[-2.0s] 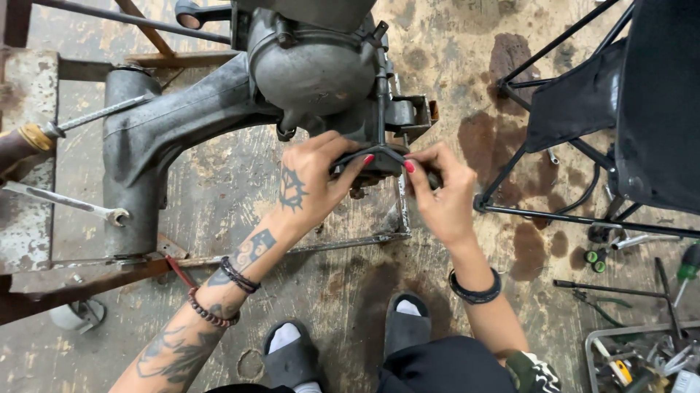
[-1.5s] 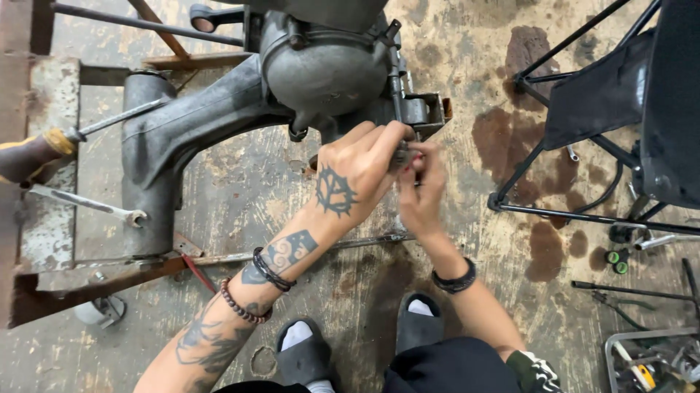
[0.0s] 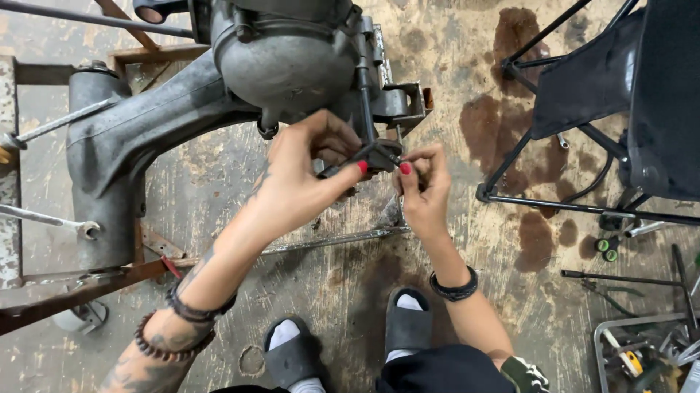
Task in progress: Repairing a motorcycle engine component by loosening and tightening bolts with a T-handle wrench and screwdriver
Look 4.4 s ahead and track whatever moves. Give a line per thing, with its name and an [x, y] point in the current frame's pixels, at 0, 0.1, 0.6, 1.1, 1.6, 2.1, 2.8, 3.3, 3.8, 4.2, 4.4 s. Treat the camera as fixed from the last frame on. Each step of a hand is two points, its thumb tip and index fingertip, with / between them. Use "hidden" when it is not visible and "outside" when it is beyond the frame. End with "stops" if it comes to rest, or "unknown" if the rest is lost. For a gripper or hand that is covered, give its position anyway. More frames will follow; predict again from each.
black Y-shaped socket wrench: [372, 146] [372, 149] [364, 143] [360, 146] [365, 147] [357, 147] [362, 141] [368, 136] [360, 146] [348, 138] [368, 139]
left hand: [362, 164]/[359, 141] [368, 170]/[365, 154] [419, 195]/[401, 163] [362, 168]/[340, 121] [349, 169]/[338, 175] [346, 158]/[339, 151] [361, 176]/[354, 166] [347, 172]/[346, 165] [374, 168]/[359, 150] [353, 149]/[356, 126] [364, 150]/[377, 131]
right hand: [407, 162]/[408, 161] [398, 167]/[393, 165] [333, 179]/[332, 168] [355, 151]/[357, 136] [402, 174]/[462, 122] [364, 169]/[368, 164] [350, 151]/[354, 133] [435, 130]/[427, 130] [367, 173]/[366, 165] [348, 173]/[347, 168] [384, 184]/[417, 140]

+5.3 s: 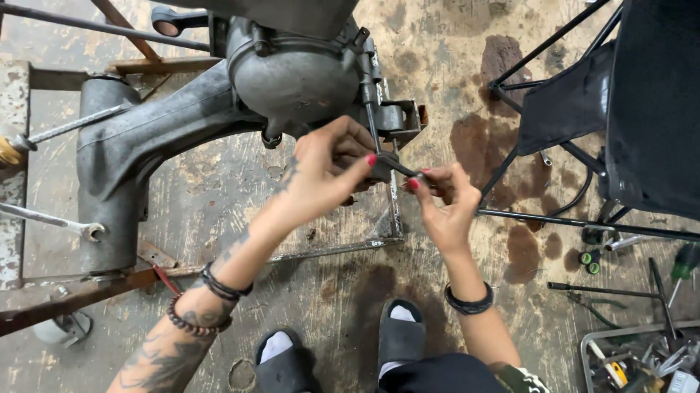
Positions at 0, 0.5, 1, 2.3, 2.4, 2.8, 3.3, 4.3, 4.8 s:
black Y-shaped socket wrench: [381, 156] [361, 156] [366, 153] [365, 159] [367, 156] [356, 161] [367, 158] [367, 161] [360, 159]
left hand: [377, 165]/[377, 149] [365, 143]/[364, 138] [365, 139]/[363, 139] [359, 168]/[359, 160] [367, 167]/[355, 146] [355, 179]/[343, 155] [388, 177]/[379, 174] [362, 163]/[357, 147] [353, 179]/[337, 138]
right hand: [414, 178]/[428, 177] [371, 185]/[371, 188] [366, 158]/[371, 150] [375, 169]/[391, 147] [370, 171]/[377, 134] [352, 166]/[350, 155] [349, 171]/[369, 130] [390, 186]/[389, 175] [353, 185]/[359, 172]

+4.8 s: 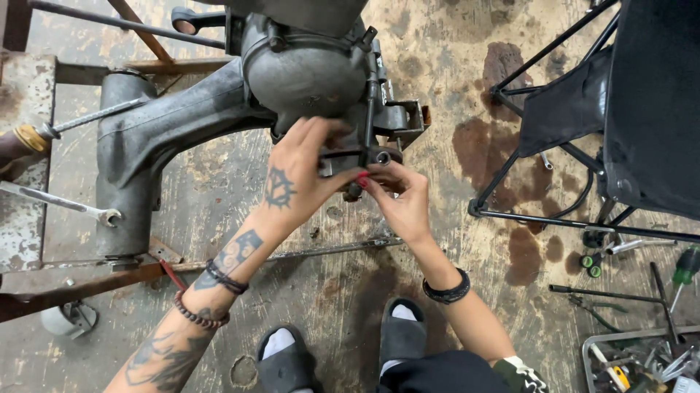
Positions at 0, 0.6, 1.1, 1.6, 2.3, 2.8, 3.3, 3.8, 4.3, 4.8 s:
black Y-shaped socket wrench: [366, 153] [360, 152] [372, 151] [374, 179] [369, 260] [384, 263] [384, 262] [399, 250] [384, 242] [363, 239]
small dark bolt: hidden hidden hidden hidden hidden [314, 209] [320, 215] [290, 195] [265, 111] [257, 106]
left hand: [360, 170]/[346, 130] [355, 170]/[352, 162] [349, 159]/[346, 162] [363, 179]/[353, 182] [303, 240]/[307, 229] [314, 238]/[319, 224] [321, 236]/[321, 231] [294, 206]/[288, 198] [272, 127]/[261, 119] [261, 114]/[249, 108]
right hand: [359, 179]/[365, 167] [369, 159]/[360, 149] [426, 168]/[430, 175] [378, 203]/[391, 175] [368, 266]/[374, 259] [383, 269]/[383, 262] [382, 268]/[380, 259] [398, 258]/[398, 247] [386, 256]/[391, 248] [369, 256]/[367, 240]

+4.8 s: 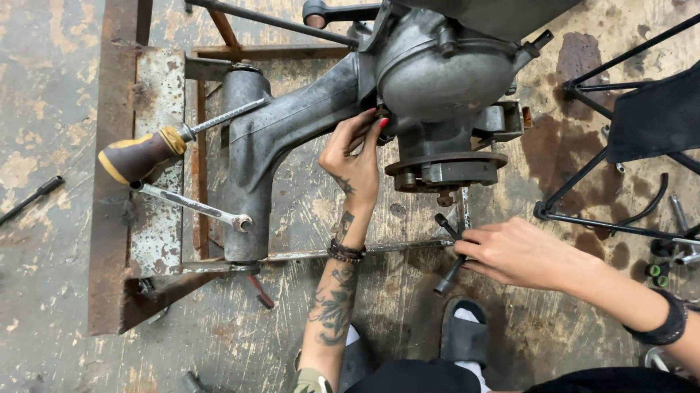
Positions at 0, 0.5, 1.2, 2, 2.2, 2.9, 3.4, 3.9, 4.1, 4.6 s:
black Y-shaped socket wrench: [459, 247] [423, 196] [408, 179] [386, 178] [386, 178] [377, 174] [392, 168] [391, 170] [392, 174] [391, 168]
left hand: [382, 118]/[374, 112] [386, 119]/[381, 117] [383, 118]/[378, 112] [382, 121]/[378, 110] [383, 125]/[376, 111] [358, 176]/[399, 183] [391, 165]/[393, 180] [384, 159]/[381, 185] [358, 139]/[388, 174] [389, 142]/[392, 144]
right hand: [468, 266]/[463, 248] [430, 207]/[416, 198] [404, 183]/[395, 177] [382, 184]/[374, 174] [387, 185]/[379, 178] [373, 184]/[374, 178] [391, 223]/[395, 162] [416, 185]/[419, 180] [417, 185]/[425, 185] [409, 195]/[433, 162]

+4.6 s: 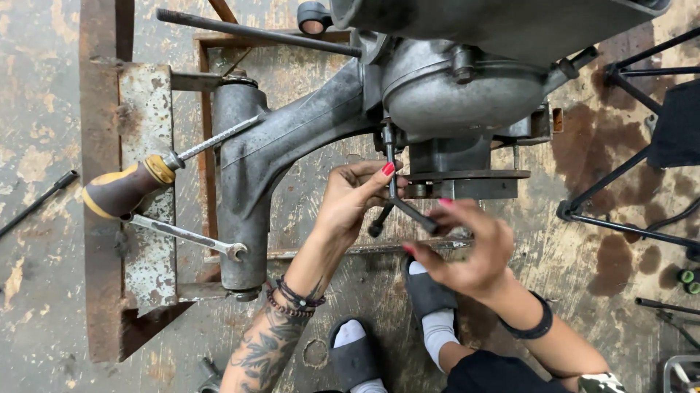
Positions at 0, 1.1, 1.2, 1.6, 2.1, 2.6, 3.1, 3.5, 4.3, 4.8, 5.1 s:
black Y-shaped socket wrench: [394, 199] [383, 200] [382, 199] [380, 201] [393, 201] [399, 199] [389, 196] [383, 199] [386, 201] [384, 210] [381, 205]
left hand: [393, 166]/[398, 164] [385, 166]/[395, 167] [385, 165]/[394, 165] [382, 165]/[392, 163] [390, 167]/[402, 164] [398, 165]/[402, 164] [395, 164]/[392, 162] [393, 160]/[392, 162] [371, 222]/[375, 213] [375, 259]/[394, 218] [382, 210]/[389, 192]
right hand: [410, 238]/[438, 203] [410, 218]/[420, 226] [402, 220]/[409, 225] [342, 239]/[339, 221] [347, 258]/[344, 243] [437, 245]/[455, 233] [423, 222]/[428, 221] [378, 226]/[392, 224] [424, 226]/[439, 226] [386, 214]/[396, 221] [375, 212]/[385, 218]

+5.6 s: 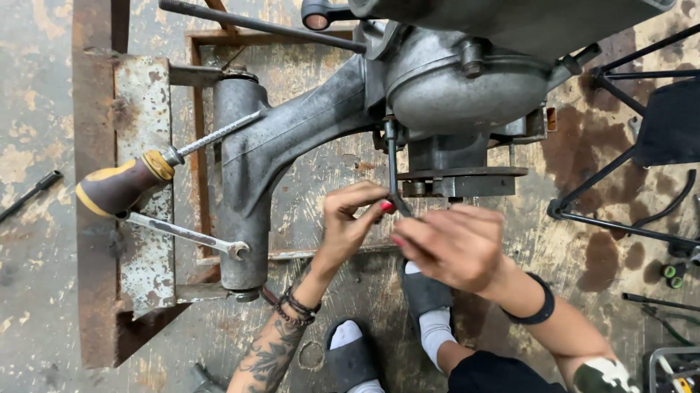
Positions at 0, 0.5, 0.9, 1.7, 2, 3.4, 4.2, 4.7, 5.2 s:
left hand: [391, 201]/[393, 195] [326, 199]/[342, 194] [379, 215]/[375, 185] [377, 199]/[369, 194] [391, 221]/[377, 195] [379, 221]/[369, 186] [388, 202]/[389, 193] [381, 216]/[377, 187] [334, 321]/[339, 317]
right hand: [398, 243]/[395, 229] [425, 222]/[426, 221] [388, 212]/[389, 208] [442, 227]/[449, 225] [390, 217]/[387, 203] [381, 217]/[393, 211] [414, 230]/[407, 217] [408, 214]/[398, 194] [413, 214]/[404, 206]

